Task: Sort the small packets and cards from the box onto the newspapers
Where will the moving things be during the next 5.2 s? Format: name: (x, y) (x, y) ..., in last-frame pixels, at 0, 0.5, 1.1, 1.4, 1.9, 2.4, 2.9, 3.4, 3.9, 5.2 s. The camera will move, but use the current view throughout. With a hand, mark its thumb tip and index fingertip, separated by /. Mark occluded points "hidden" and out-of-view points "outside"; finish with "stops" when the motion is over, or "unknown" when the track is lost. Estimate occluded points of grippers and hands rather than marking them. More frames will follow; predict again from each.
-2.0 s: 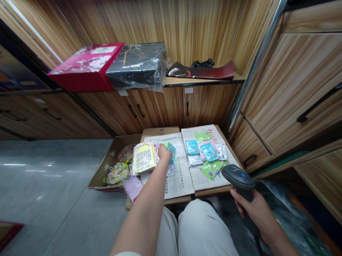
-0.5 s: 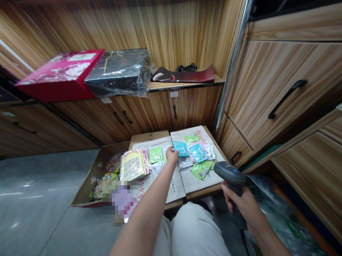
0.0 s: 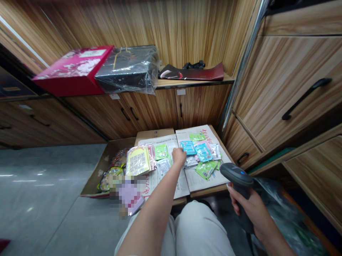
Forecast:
handheld barcode scanner: (237, 178) (235, 181) (234, 178) (234, 177) (230, 179) (230, 181) (237, 179) (240, 180) (236, 182) (233, 181)
silver-white packet: (163, 168) (163, 168) (163, 168) (166, 171) (182, 153) (189, 148) (181, 142) (189, 146) stops
green packet: (161, 151) (161, 151) (161, 151) (161, 151) (161, 151) (161, 151) (161, 151) (161, 151) (158, 151) (181, 144)
left hand: (185, 152)/(184, 150) (164, 169)/(164, 159) (163, 169)/(164, 157) (162, 170)/(164, 160) (182, 154)/(176, 152) (189, 149)/(183, 148) (179, 145)/(174, 143) (186, 150)/(186, 148) (168, 152)/(168, 151) (184, 147)/(180, 145)
right hand: (226, 186)/(229, 189) (224, 190)/(227, 191) (225, 186)/(227, 189) (225, 185)/(226, 186) (220, 188)/(222, 189) (221, 191)/(223, 194) (227, 188)/(229, 189) (230, 187)/(232, 190) (227, 191)/(229, 192) (222, 192)/(224, 195)

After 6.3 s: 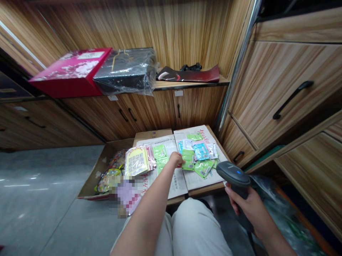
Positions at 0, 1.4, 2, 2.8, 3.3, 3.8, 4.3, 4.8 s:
handheld barcode scanner: (234, 177) (227, 175) (225, 176) (231, 178) (231, 177) (237, 176) (237, 177) (232, 177)
green packet: (160, 151) (159, 150) (167, 142) (180, 139) (180, 140) (192, 147) (193, 151) (193, 151)
right hand: (225, 187)/(226, 188) (218, 184)/(222, 187) (215, 186)/(220, 188) (222, 187)/(223, 192) (222, 187)/(224, 191) (228, 185)/(229, 187) (227, 185)/(230, 187) (223, 185)/(226, 188)

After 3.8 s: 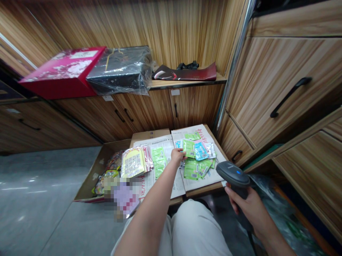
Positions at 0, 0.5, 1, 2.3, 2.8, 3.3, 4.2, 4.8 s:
handheld barcode scanner: (234, 177) (234, 178) (229, 178) (227, 180) (231, 178) (234, 177) (227, 177) (228, 178)
green packet: (159, 167) (159, 167) (162, 168) (180, 148) (177, 146) (190, 149) (193, 152) (193, 152)
green packet: (158, 154) (158, 154) (158, 154) (158, 154) (158, 154) (158, 154) (159, 153) (168, 147)
left hand: (187, 152)/(184, 150) (177, 151)/(178, 152) (162, 174)/(161, 158) (183, 144)/(179, 145) (176, 142)/(174, 144) (187, 151)/(184, 149) (162, 158)/(155, 154) (169, 151)/(167, 150)
right hand: (224, 187)/(226, 188) (224, 187)/(227, 188) (219, 187)/(223, 189) (218, 190)/(221, 194) (222, 187)/(224, 189) (225, 186)/(227, 188) (217, 187)/(223, 188) (217, 189)/(221, 191)

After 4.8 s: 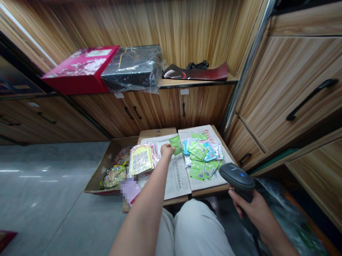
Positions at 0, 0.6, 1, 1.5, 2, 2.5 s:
handheld barcode scanner: (238, 179) (236, 180) (236, 180) (245, 178) stops
green packet: (176, 145) (185, 139) (184, 140) (193, 143) (195, 146) (196, 145)
left hand: (176, 149)/(173, 148) (187, 144)/(183, 143) (186, 143)/(183, 143) (192, 144)/(187, 145) (193, 152)/(190, 150) (193, 152)/(191, 149)
right hand: (227, 189)/(230, 192) (226, 191)/(227, 193) (227, 190)/(229, 195) (234, 187)/(236, 190) stops

